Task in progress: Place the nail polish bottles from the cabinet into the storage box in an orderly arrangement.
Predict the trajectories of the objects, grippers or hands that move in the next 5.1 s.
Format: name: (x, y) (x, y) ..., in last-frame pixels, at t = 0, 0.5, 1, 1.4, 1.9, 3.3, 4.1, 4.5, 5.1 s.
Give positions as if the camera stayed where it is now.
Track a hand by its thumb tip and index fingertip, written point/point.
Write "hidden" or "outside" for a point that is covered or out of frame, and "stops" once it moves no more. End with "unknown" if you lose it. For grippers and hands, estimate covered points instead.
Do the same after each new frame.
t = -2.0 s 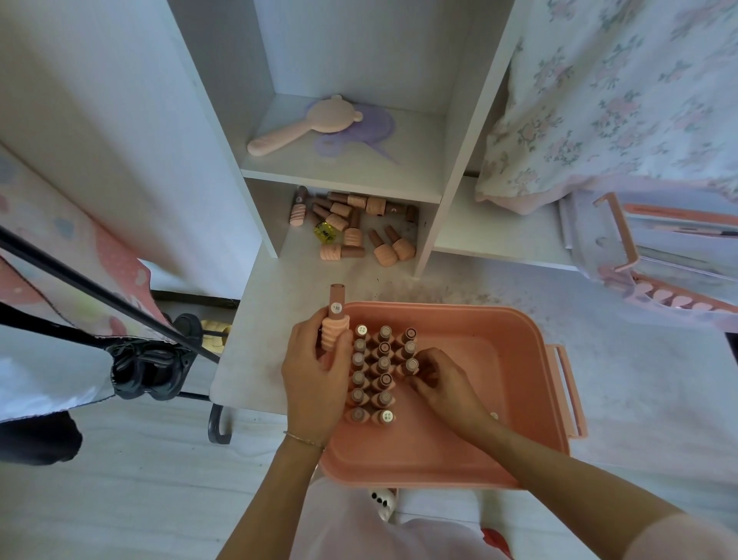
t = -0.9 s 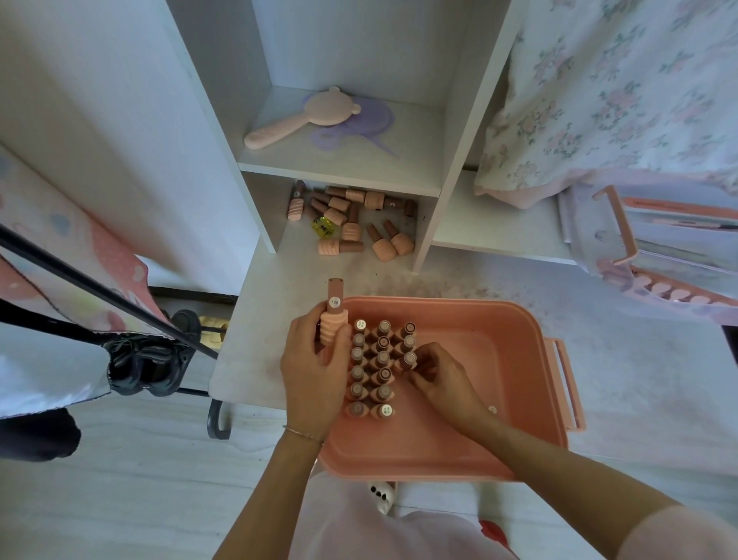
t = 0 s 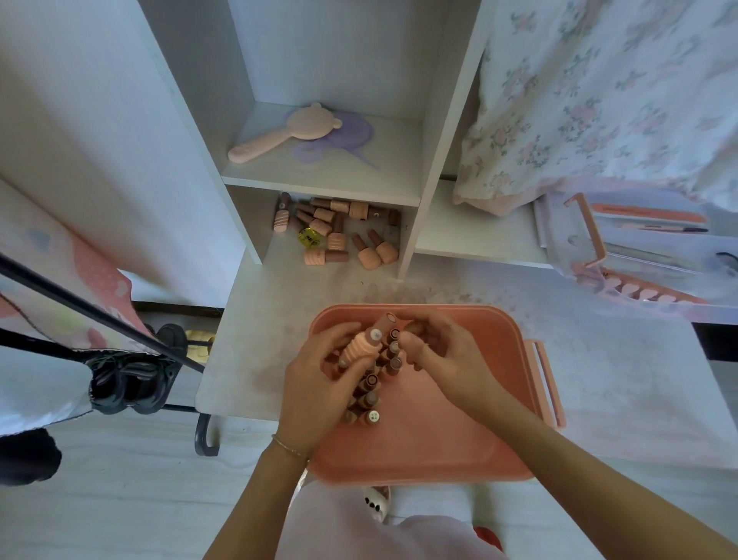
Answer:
ribbed peach nail polish bottle: (367, 342) (426, 381) (415, 395) (403, 389) (395, 384) stops
peach nail polish bottle: (366, 253) (366, 253) (366, 253) (366, 253) (366, 253) hidden (371, 261) (429, 387) (424, 412)
peach nail polish bottle with white cap label: (323, 256) (323, 256) (323, 256) (323, 256) (323, 256) (318, 248) (295, 277) (270, 295) (336, 340)
left hand: (368, 358)/(366, 326) (339, 335)/(326, 308) (312, 337)/(322, 318) (312, 336)/(323, 318) (313, 336)/(325, 319) (316, 264)/(311, 241) (299, 289)/(296, 274) (285, 299)/(289, 294) (335, 348)/(338, 324)
right hand: (395, 335)/(391, 317) (421, 378)/(421, 372) (412, 401)/(414, 379) (402, 396)/(404, 383) (394, 392)/(402, 384) (354, 266)/(357, 240) (354, 274)/(351, 253) (421, 396)/(416, 396) (415, 411)/(406, 397)

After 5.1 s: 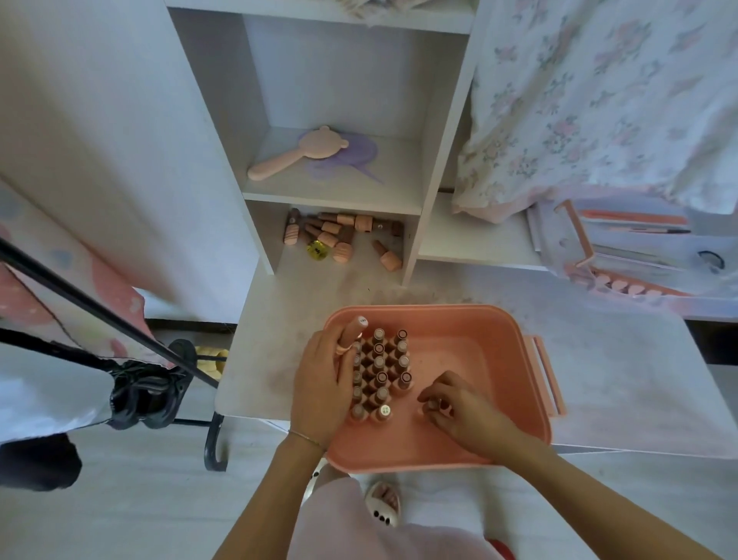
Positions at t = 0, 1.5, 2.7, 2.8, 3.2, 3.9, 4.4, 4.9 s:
peach nail polish bottle: (432, 406) (404, 397) stops
peach nail polish bottle with white cap label: (349, 336) (347, 336) (425, 395) (430, 406) (415, 416) (408, 412) stops
left hand: (348, 345)/(350, 323) (348, 346)/(348, 327) (348, 354)/(322, 321) (332, 353)/(317, 325) (321, 353)/(323, 327) stops
right hand: (424, 405)/(415, 394) (401, 394)/(402, 374) (445, 390)/(441, 380) (442, 401)/(439, 393) (408, 410)/(409, 396) (400, 405)/(401, 389) (401, 406)/(401, 393) (413, 433)/(412, 412)

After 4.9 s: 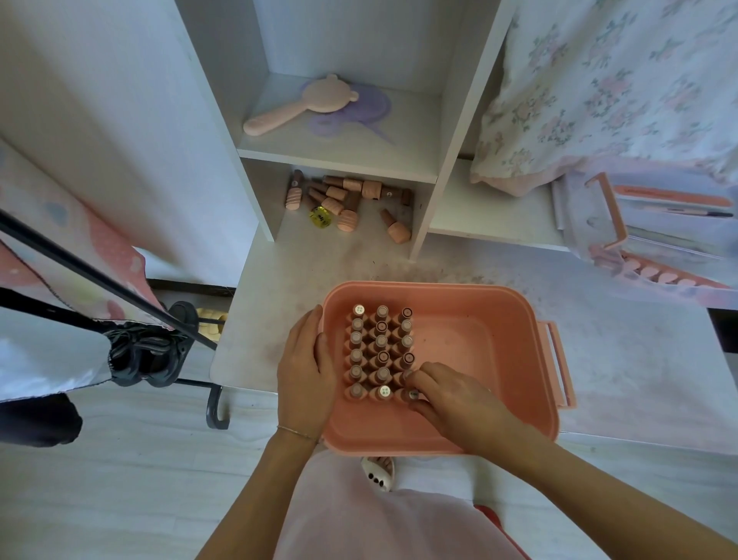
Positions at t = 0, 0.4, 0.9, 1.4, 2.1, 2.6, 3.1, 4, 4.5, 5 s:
peach nail polish bottle: (395, 227) (395, 227) (395, 227) (395, 227) (395, 227) (381, 238) (371, 247) (454, 275) (449, 327) (445, 326)
yellow nail polish bottle: (319, 216) (319, 216) (319, 216) (319, 216) (319, 216) (319, 216) (319, 214) (280, 261) (319, 317) (317, 315)
left hand: (319, 329)/(321, 304) (319, 330)/(322, 304) (319, 330)/(322, 304) (320, 331)/(323, 305) (316, 305)/(324, 291) (318, 230)/(314, 219) (321, 212)/(309, 209) (295, 259)/(294, 249) (330, 309)/(323, 306) (330, 308)/(337, 305)
right hand: (412, 415)/(413, 395) (410, 373)/(419, 363) (402, 373)/(406, 370) (404, 371)/(403, 364) (430, 284)/(428, 272) (373, 227)/(383, 204) (371, 241)/(379, 236) (435, 280)/(438, 264) (442, 332)/(439, 325) (437, 332)/(437, 323)

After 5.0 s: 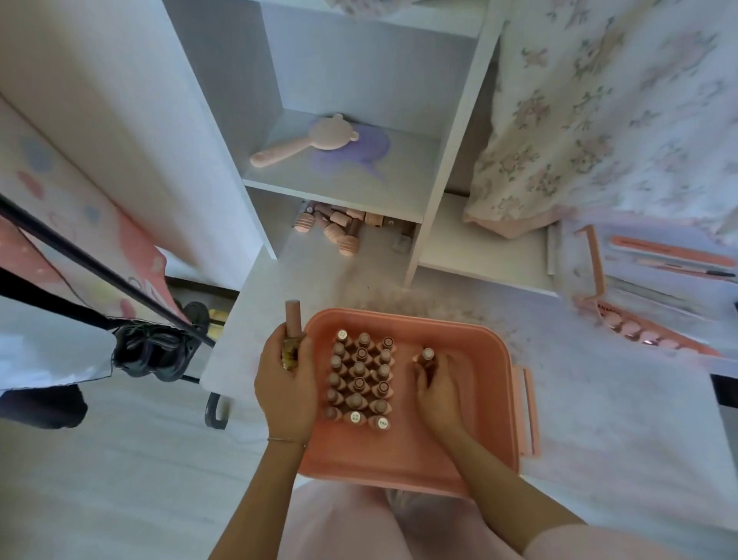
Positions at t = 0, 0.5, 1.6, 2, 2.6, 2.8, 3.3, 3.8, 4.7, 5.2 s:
peach nail polish bottle: (426, 359) (419, 352) (410, 349) stops
yellow nail polish bottle: (292, 341) (291, 344) (293, 345) (308, 347) (397, 383) (427, 381) (419, 367) (417, 369) (409, 363) (409, 362)
left hand: (307, 334)/(311, 333) (304, 336)/(302, 328) (307, 337)/(304, 328) (326, 339)/(320, 324) (392, 395)/(391, 358) (342, 349)/(346, 332) (303, 334)/(309, 326) stops
right hand: (418, 364)/(420, 354) (410, 359)/(415, 348) (403, 355)/(408, 342) (430, 362)/(435, 353) (426, 370)/(421, 361) (441, 376)/(438, 368) (418, 374)/(417, 355) (417, 375)/(420, 364) (410, 374)/(409, 359) (416, 378)/(418, 360)

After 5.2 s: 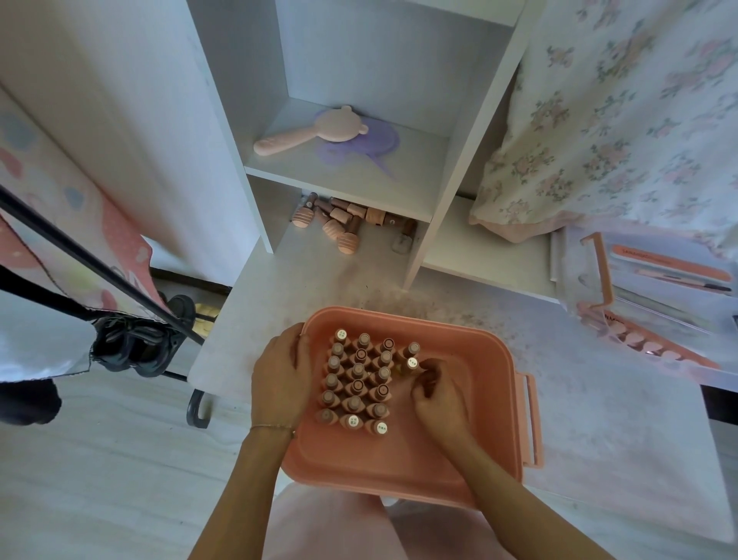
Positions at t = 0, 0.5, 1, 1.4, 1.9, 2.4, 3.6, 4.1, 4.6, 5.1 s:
peach nail polish bottle with white cap label: (332, 227) (332, 227) (332, 227) (332, 227) (332, 227) hidden (327, 267) (356, 251) (444, 388) (422, 390)
ribbed peach nail polish bottle: (348, 240) (348, 240) (348, 240) (348, 240) (348, 240) (333, 227) (294, 305) (276, 264) (307, 326) (305, 330)
left hand: (303, 331)/(310, 323) (304, 332)/(310, 325) (304, 332)/(309, 324) (305, 331)/(310, 322) (301, 312)/(310, 310) (286, 312)/(269, 292) (296, 305)/(290, 300) (281, 262)/(281, 253) (320, 325)/(310, 313) (321, 330)/(309, 318)
right hand: (415, 381)/(417, 363) (417, 354)/(409, 343) (416, 354)/(409, 343) (431, 356)/(427, 347) (409, 284)/(399, 264) (330, 245)/(329, 213) (324, 283)/(326, 274) (343, 266)/(350, 254) (423, 392)/(433, 389) (413, 396)/(415, 385)

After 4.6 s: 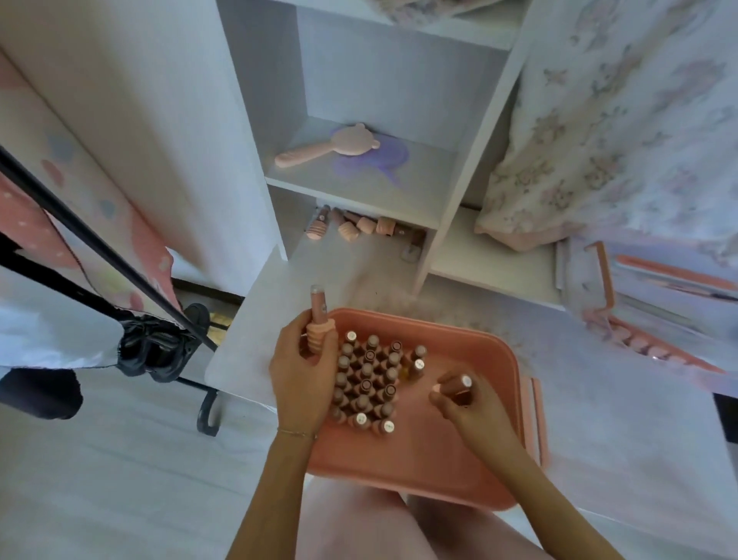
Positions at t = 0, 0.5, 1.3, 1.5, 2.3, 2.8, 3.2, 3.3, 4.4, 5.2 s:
peach nail polish bottle with white cap label: (450, 388) (429, 392) (415, 384) stops
ribbed peach nail polish bottle: (319, 323) (317, 328) (315, 325) (315, 326) (394, 360) (440, 404) (423, 413) (423, 413) (415, 402) (415, 402)
left hand: (332, 323)/(323, 310) (332, 328)/(321, 316) (330, 329)/(317, 315) (329, 330)/(317, 316) (395, 377)/(399, 346) (345, 339)/(337, 320) (311, 341)/(309, 331) stops
right hand: (430, 392)/(440, 389) (421, 399)/(423, 388) (406, 392)/(418, 384) (406, 392)/(418, 383) (419, 354)/(414, 348) (431, 402)/(438, 398) (414, 418)/(417, 409) (415, 417)/(418, 408) (411, 410)/(419, 406) (405, 408)/(417, 397)

